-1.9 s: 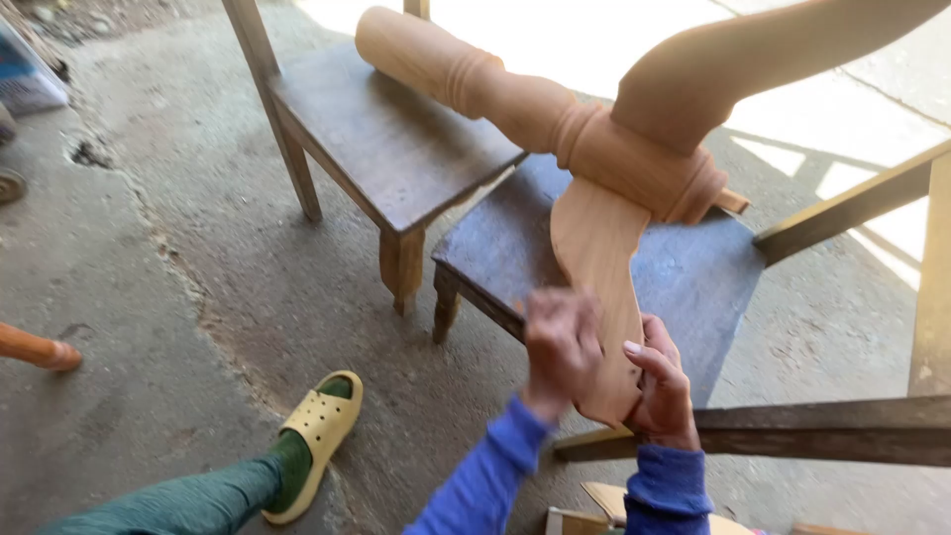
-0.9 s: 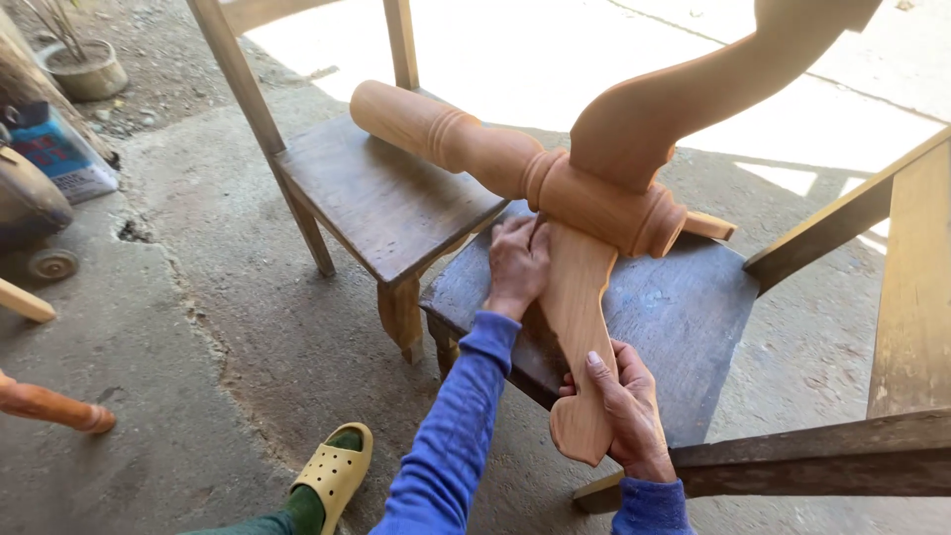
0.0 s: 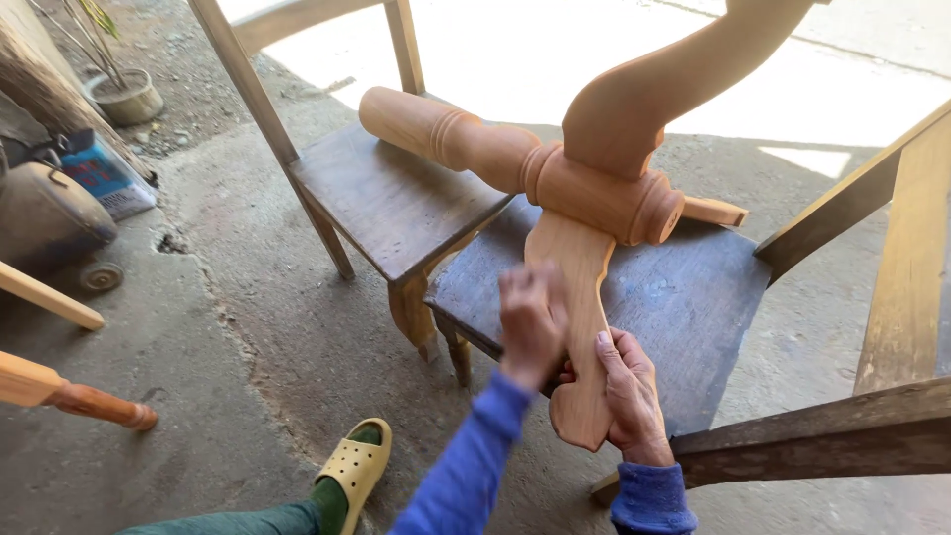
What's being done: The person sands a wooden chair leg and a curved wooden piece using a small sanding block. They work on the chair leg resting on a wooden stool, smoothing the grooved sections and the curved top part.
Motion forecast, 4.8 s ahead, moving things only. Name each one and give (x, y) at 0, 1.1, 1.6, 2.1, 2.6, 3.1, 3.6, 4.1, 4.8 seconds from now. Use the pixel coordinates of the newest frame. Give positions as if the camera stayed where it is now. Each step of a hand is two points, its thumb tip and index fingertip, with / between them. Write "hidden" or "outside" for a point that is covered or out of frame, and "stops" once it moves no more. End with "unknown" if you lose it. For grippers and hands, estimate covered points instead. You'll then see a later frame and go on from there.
small folded sandpaper: hidden (538, 302) (536, 296) (534, 290) (532, 284) (529, 285) (547, 318) (568, 354) hidden
left hand: (558, 282)/(556, 272) (546, 300)/(545, 306) (565, 341)/(561, 343) (567, 340)/(562, 341) (539, 285)/(535, 277) (536, 284)/(534, 282) (566, 340)/(567, 340) (568, 346)/(571, 346) (555, 312)/(556, 313)

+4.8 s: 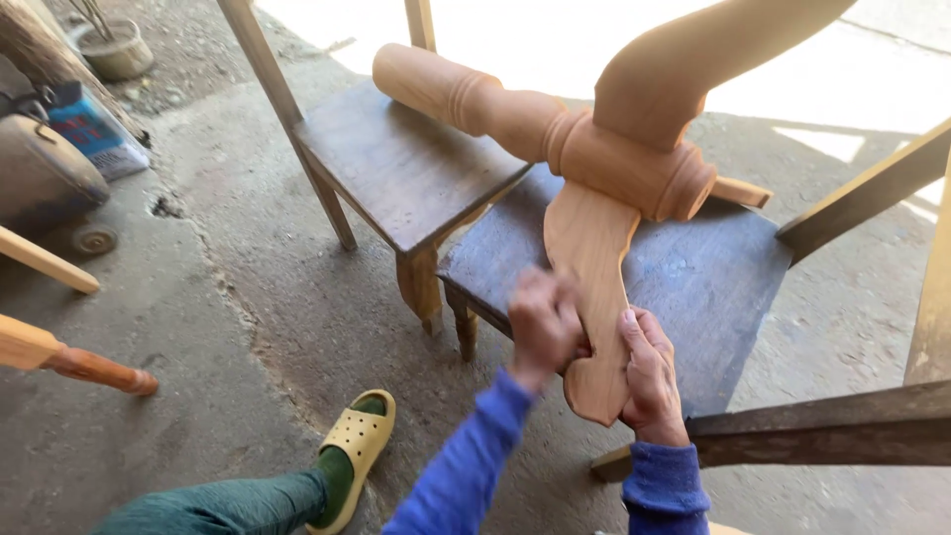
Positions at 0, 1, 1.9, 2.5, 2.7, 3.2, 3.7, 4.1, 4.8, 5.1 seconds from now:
small folded sandpaper: hidden (592, 271) (635, 288) (637, 388) (592, 299) (557, 263) (569, 299) (599, 346) (555, 261) (552, 253)
turned wooden pedestal with curved legs: (621, 166) (612, 165) (622, 167) (627, 169) (630, 169) (619, 164) (607, 166) stops
left hand: (573, 284)/(573, 285) (599, 283)/(594, 270) (632, 292)/(641, 281) (643, 395)/(628, 364) (605, 311)/(602, 302) (566, 271)/(562, 258) (577, 313)/(575, 290) (590, 333)/(597, 324) (565, 274)/(567, 271) (567, 290)/(551, 235)
right hand: (629, 312)/(608, 309) (660, 306)/(600, 297) (684, 317)/(614, 299) (693, 316)/(612, 302) (695, 317)/(618, 300) (678, 316)/(610, 301) (661, 317)/(607, 303) (662, 314)/(606, 304) (656, 312)/(598, 303) (635, 308)/(598, 305)

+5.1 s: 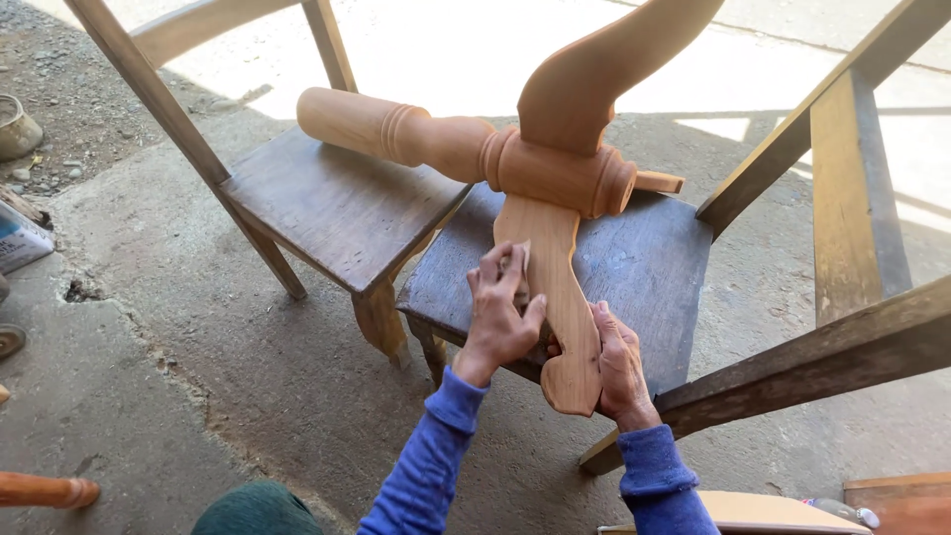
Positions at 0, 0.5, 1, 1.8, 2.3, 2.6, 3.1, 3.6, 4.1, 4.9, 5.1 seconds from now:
small folded sandpaper: (519, 263) (543, 263) (535, 254) (557, 239) (586, 302) (585, 281) (593, 358) (587, 350) (577, 332) (544, 376) (551, 351)
turned wooden pedestal with curved legs: (553, 171) (552, 170) (550, 167) (566, 160) (569, 162) (572, 164) (573, 159) (571, 158) (569, 156) (553, 157) (555, 160)
left hand: (538, 296)/(515, 247) (551, 289)/(544, 258) (554, 270)/(526, 221) (567, 271)/(553, 220) (591, 340)/(586, 305) (592, 302)/(579, 273) (595, 374)/(593, 344) (588, 376)/(588, 349) (578, 341)/(574, 323) (550, 379)/(551, 346) (552, 370)/(558, 331)
right hand: (604, 305)/(569, 307) (595, 317)/(573, 301) (603, 313)/(577, 297) (631, 305)/(585, 291) (649, 306)/(588, 288) (652, 307)/(589, 291) (634, 308)/(588, 292) (604, 318)/(595, 291) (607, 315)/(598, 290) (606, 307)/(591, 290) (608, 311)/(597, 296)

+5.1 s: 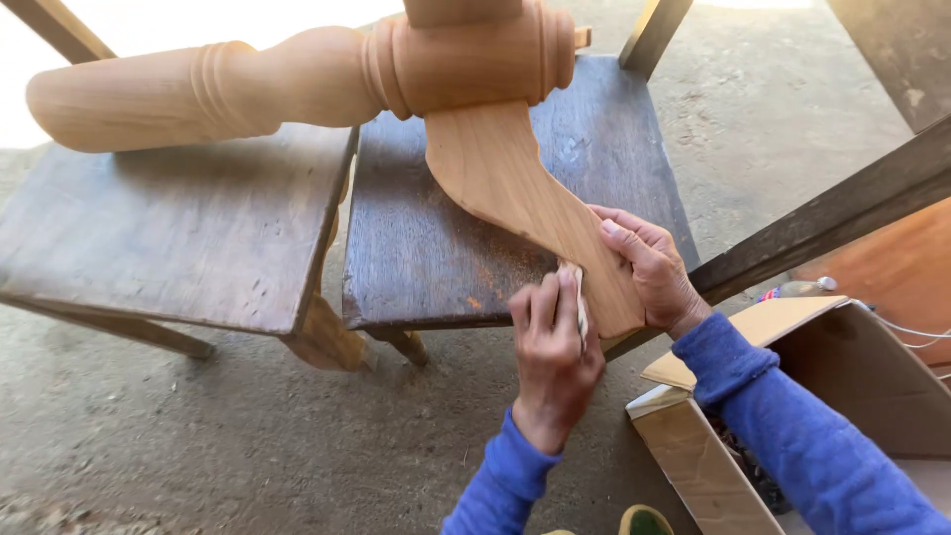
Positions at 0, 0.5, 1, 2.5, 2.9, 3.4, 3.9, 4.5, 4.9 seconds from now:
small folded sandpaper: (576, 300) (600, 343) (633, 325) (690, 286) (691, 284) (672, 270) (594, 188) (559, 239) (578, 245)
turned wooden pedestal with curved legs: (467, 62) (466, 52) (494, 53) (541, 35) (536, 38) (522, 48) (522, 46) (508, 37) (492, 50)
left hand: (588, 320)/(574, 274) (600, 341)/(581, 301) (627, 340)/(626, 295) (678, 300)/(702, 253) (678, 294)/(695, 245) (668, 286)/(682, 234) (588, 209)/(608, 168) (570, 238)/(554, 216) (588, 235)/(570, 194)
right hand: (610, 223)/(582, 211) (658, 200)/(578, 209) (701, 180)/(574, 201) (730, 181)/(596, 197) (734, 180)/(597, 198) (724, 183)/(592, 203) (714, 185)/(592, 204) (686, 188)/(592, 202) (667, 196)/(585, 205)

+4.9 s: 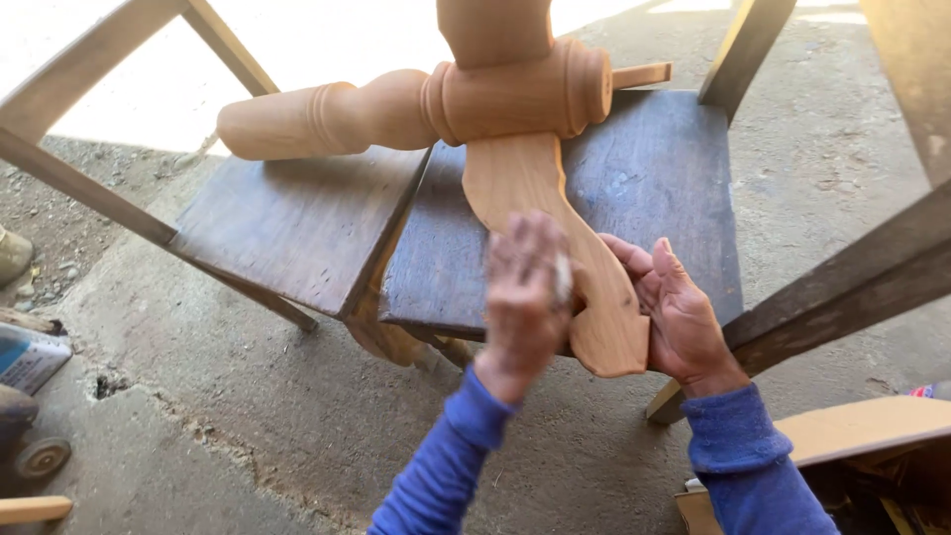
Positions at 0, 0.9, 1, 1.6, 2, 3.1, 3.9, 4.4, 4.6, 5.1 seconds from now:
small folded sandpaper: (562, 273) (473, 161) (521, 220) (564, 222) (605, 281) (638, 306) (654, 320) (544, 214) (600, 292) (513, 202)
left hand: (573, 266)/(558, 225) (486, 180)/(471, 152) (533, 245)/(524, 205) (560, 250)/(556, 212) (592, 293)/(593, 245) (633, 319)/(637, 270) (641, 343)/(643, 295) (552, 249)/(544, 206) (589, 285)/(591, 240) (504, 227)/(503, 186)
right hand: (670, 238)/(595, 238) (649, 249)/(597, 238) (643, 253)/(598, 239) (655, 242)/(594, 237) (668, 243)/(604, 236) (700, 233)/(604, 234) (705, 233)/(598, 236) (692, 234)/(594, 238) (682, 239)/(601, 242) (622, 250)/(593, 251)

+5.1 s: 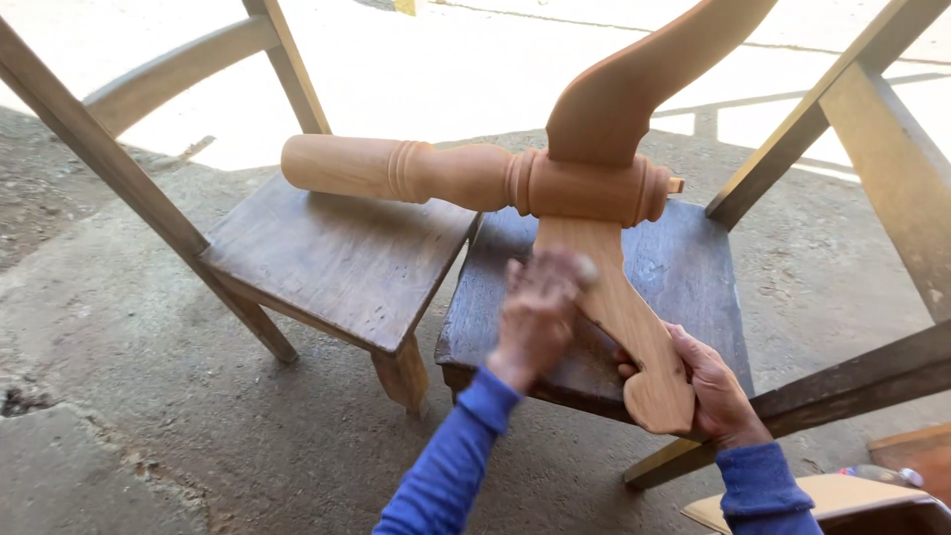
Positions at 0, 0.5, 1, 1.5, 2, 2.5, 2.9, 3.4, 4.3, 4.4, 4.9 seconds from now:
small folded sandpaper: (582, 269) (558, 240) (614, 331) (529, 263) (591, 270) (584, 240) (626, 262) (631, 293) (677, 319) stops
turned wooden pedestal with curved legs: (582, 189) (582, 185) (569, 193) (583, 190) (586, 192) (587, 192) (588, 186) (587, 191) (612, 190) stops
left hand: (568, 289)/(577, 254) (552, 260)/(546, 228) (625, 335)/(611, 287) (528, 265)/(531, 256) (609, 304)/(601, 280) (596, 261)/(590, 239) (624, 268)/(632, 249) (621, 313)/(633, 296) (683, 347)/(681, 335) (689, 359)/(686, 343) (699, 344)/(695, 314)
right hand: (677, 326)/(639, 322) (652, 328)/(632, 326) (648, 331)/(629, 332) (607, 339)/(636, 291) (622, 355)/(647, 301) (620, 356)/(649, 302) (630, 362)/(649, 300) (634, 367)/(651, 306) (683, 339)/(683, 303) (691, 341)/(694, 304) (696, 332)/(692, 298)

